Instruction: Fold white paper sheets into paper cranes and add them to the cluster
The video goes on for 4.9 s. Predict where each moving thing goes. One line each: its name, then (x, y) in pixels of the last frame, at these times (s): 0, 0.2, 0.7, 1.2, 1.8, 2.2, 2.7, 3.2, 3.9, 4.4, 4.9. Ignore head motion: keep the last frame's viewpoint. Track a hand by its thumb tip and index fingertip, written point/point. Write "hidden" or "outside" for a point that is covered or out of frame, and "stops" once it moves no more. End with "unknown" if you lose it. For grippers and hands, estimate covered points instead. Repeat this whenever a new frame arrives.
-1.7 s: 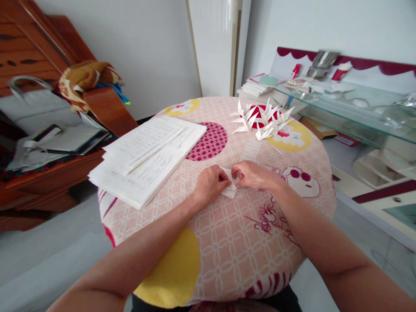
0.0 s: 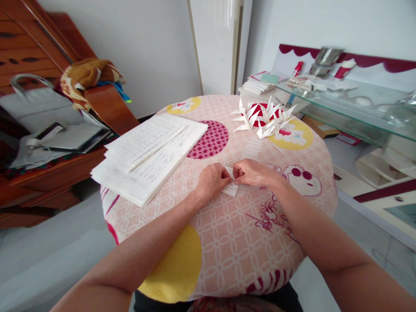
left hand: (229, 179)/(228, 181) (229, 179)/(227, 180) (229, 179)/(228, 181) (229, 179)/(227, 180) (225, 180)/(226, 180) (212, 184)/(219, 180) (215, 186)/(228, 187) (213, 193)/(220, 188) (213, 187)/(222, 185) (223, 188)/(232, 188) (222, 187)/(232, 188)

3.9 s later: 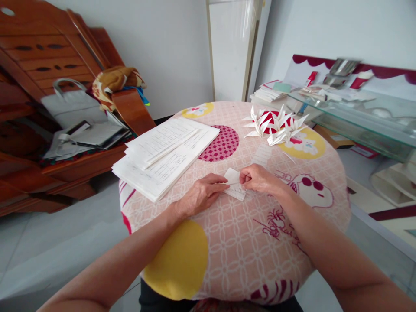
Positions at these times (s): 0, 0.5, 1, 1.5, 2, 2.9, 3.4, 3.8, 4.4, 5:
left hand: (223, 189)/(230, 188) (232, 190)/(240, 191) (231, 190)/(241, 192) (232, 191)/(240, 192) (232, 190)/(239, 191) (223, 192)/(231, 193) (216, 191)/(223, 194) (221, 195)/(227, 191) (229, 194)/(239, 193) (230, 194)/(246, 192)

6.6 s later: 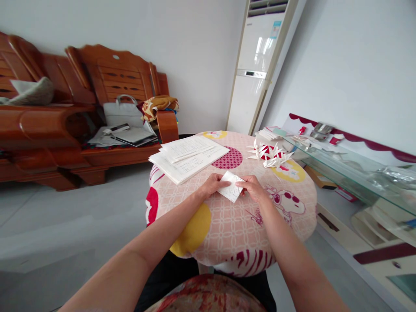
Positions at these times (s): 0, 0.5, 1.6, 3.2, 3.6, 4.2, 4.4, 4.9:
small folded white paper: (231, 185) (235, 184) (231, 184) (231, 195) (232, 197) (236, 197) stops
left hand: (232, 185)/(231, 184) (230, 186)/(229, 186) (227, 188)/(230, 176) (225, 201)/(225, 205) (227, 208)/(230, 208) (232, 199)/(230, 203) stops
right hand: (236, 184)/(237, 187) (240, 182)/(242, 186) (236, 183)/(238, 186) (243, 202)/(235, 201) (239, 207)/(233, 209) (245, 206)/(239, 210) (246, 206)/(238, 210) (248, 209)/(238, 212)

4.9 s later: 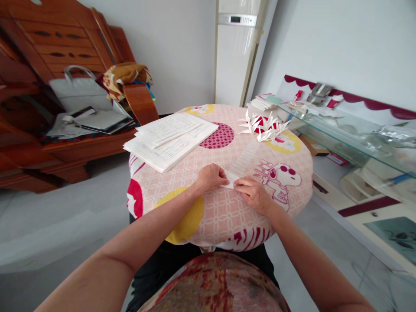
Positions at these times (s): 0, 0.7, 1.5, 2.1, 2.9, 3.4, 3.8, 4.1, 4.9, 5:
left hand: (226, 182)/(223, 182) (227, 182)/(224, 183) (224, 181)/(224, 180) (224, 181)/(224, 178) (217, 182)/(219, 179) (210, 184)/(214, 179) (210, 182)/(217, 178) (209, 183)/(217, 182) (206, 197)/(211, 196) (203, 198)/(208, 196)

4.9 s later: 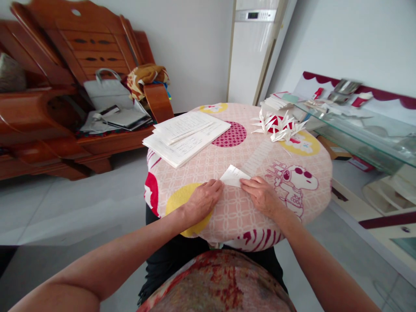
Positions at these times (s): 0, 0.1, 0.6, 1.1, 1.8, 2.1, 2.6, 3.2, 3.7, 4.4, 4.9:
small folded white paper: (234, 177) (234, 176) (235, 175) (240, 177) (236, 172) (237, 158) (237, 159) (236, 162) (235, 156) stops
left hand: (216, 194)/(221, 193) (214, 194)/(219, 193) (229, 193)/(237, 186) (234, 183)/(239, 174) (238, 171)/(233, 168) (237, 155)/(233, 158) (228, 159)/(223, 162) (229, 162)/(235, 161) (235, 165)/(236, 167) (230, 161)/(229, 165) (229, 160)/(227, 163)
right hand: (249, 190)/(237, 188) (249, 190)/(237, 188) (247, 190)/(237, 189) (254, 188)/(243, 190) (247, 177)/(249, 168) (241, 159)/(241, 162) (241, 156)/(236, 155) (242, 160)/(235, 161) (243, 164)/(237, 164) (242, 160)/(239, 162) (241, 160)/(240, 163)

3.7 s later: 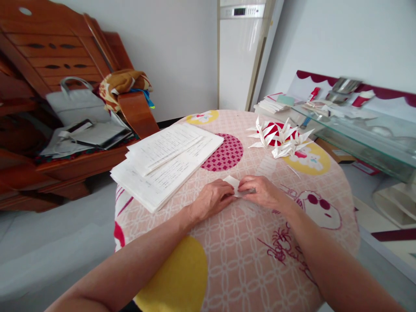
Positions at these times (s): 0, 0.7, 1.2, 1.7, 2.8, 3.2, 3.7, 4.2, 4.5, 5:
small folded white paper: (233, 185) (234, 184) (233, 185) (233, 185) (238, 184) (241, 185) stops
left hand: (234, 197)/(235, 199) (228, 190)/(225, 195) (226, 187)/(224, 192) (225, 188)/(224, 194) (232, 192)/(240, 193) stops
right hand: (244, 195)/(236, 195) (242, 187)/(239, 191) (241, 186)/(240, 191) (240, 187)/(239, 191) (246, 186)/(241, 188) (251, 184)/(251, 189) (249, 187)/(251, 191) (249, 187)/(251, 192) (247, 188)/(251, 191) (258, 189)/(257, 190)

